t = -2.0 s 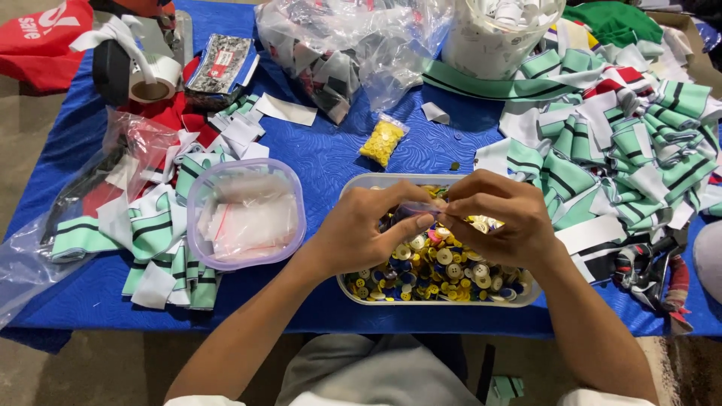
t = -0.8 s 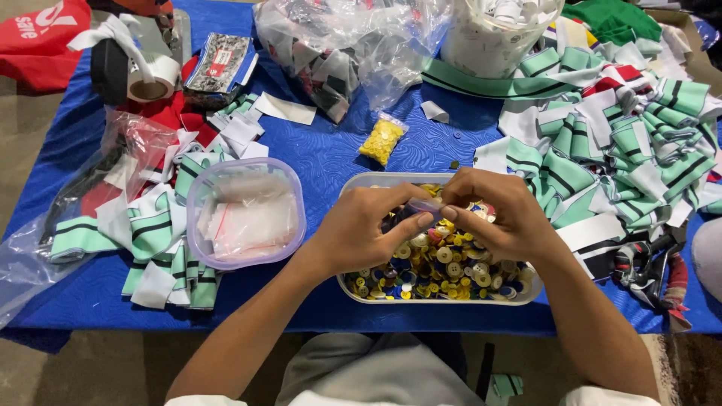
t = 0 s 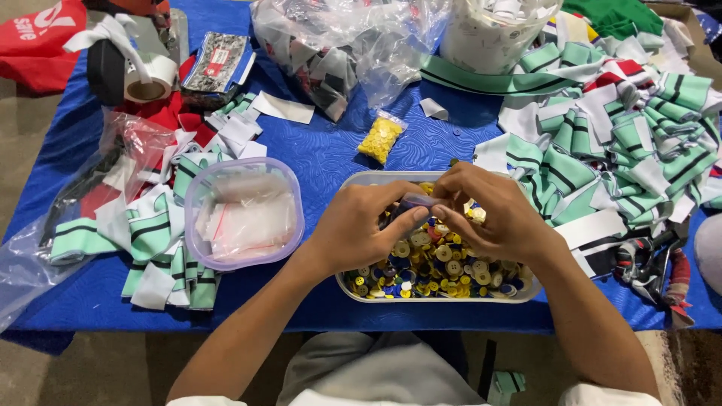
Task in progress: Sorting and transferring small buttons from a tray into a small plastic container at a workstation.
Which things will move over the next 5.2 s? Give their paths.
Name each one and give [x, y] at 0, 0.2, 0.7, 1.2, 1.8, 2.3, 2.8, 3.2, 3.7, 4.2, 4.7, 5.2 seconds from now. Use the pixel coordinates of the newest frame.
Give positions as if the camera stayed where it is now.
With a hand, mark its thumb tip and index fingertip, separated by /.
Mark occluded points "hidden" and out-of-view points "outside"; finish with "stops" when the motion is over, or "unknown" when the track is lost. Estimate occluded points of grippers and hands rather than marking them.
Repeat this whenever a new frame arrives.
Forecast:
small zip bag of blue buttons: [415, 206] [413, 207] [412, 210] [418, 215] [418, 219] [418, 226] [422, 226] [421, 228] [422, 233] [423, 233] [420, 231] [417, 230]
left hand: [425, 212]/[434, 196] [425, 213]/[435, 196] [425, 218]/[435, 196] [424, 215]/[423, 199] [424, 211]/[421, 204] [421, 206]/[422, 203] [425, 211]/[426, 207] [427, 211]/[428, 206] [427, 217]/[434, 208] [428, 220]/[433, 212] [424, 216]/[431, 207] [421, 213]/[430, 203]
right hand: [443, 207]/[437, 204] [440, 208]/[436, 210] [440, 214]/[435, 214] [439, 212]/[437, 209] [441, 215]/[439, 214] [440, 216]/[439, 212] [444, 220]/[437, 217] [447, 221]/[437, 220] [442, 219]/[439, 218] [440, 222]/[435, 218] stops

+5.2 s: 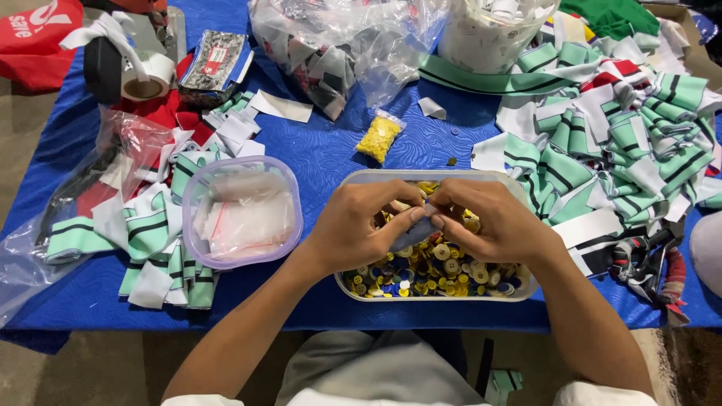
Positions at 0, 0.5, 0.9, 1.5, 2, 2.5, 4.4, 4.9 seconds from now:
small zip bag of blue buttons: [415, 229] [414, 228] [413, 227] [408, 221] [411, 220] [453, 152] [412, 136] [412, 136]
left hand: [419, 211]/[428, 202] [416, 209]/[425, 203] [414, 205]/[423, 200] [406, 193]/[414, 193] [415, 190]/[418, 193] [418, 204]/[411, 210] [310, 229]/[305, 226] [266, 227]/[262, 190]
right hand: [437, 217]/[430, 217] [437, 219]/[434, 220] [439, 219]/[435, 220] [438, 213]/[433, 219] [439, 203]/[432, 201] [479, 130]/[481, 129] [682, 217]/[684, 208] unknown

